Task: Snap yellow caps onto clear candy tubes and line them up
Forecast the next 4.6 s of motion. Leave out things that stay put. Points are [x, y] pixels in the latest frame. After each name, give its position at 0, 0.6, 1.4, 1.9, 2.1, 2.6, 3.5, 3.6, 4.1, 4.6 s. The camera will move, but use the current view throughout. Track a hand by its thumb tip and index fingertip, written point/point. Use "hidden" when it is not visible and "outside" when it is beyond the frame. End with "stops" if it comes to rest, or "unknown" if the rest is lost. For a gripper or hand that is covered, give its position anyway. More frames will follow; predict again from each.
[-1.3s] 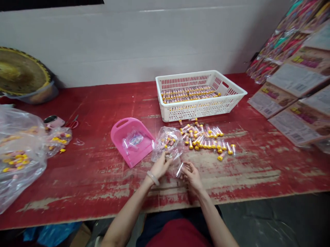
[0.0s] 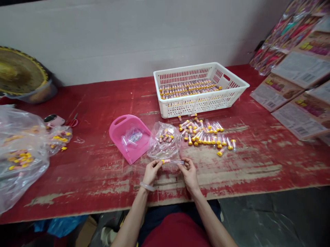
yellow cap with pink candy: [163, 162] [169, 165] hidden hidden hidden hidden hidden hidden [173, 167] [172, 167]
left hand: [164, 161]/[163, 164] [170, 165]/[170, 167] [160, 166]/[161, 164] [161, 165]/[161, 164] [160, 165]/[161, 164] [160, 165]/[161, 164] [157, 165]/[159, 163] stops
right hand: [178, 163]/[182, 160] [178, 165]/[181, 161] [173, 167]/[169, 159] [178, 166]/[175, 157] [175, 170]/[170, 161] [178, 170]/[171, 163] [171, 169]/[166, 160] [173, 169]/[170, 159] [178, 172]/[174, 165] [171, 170]/[166, 161]

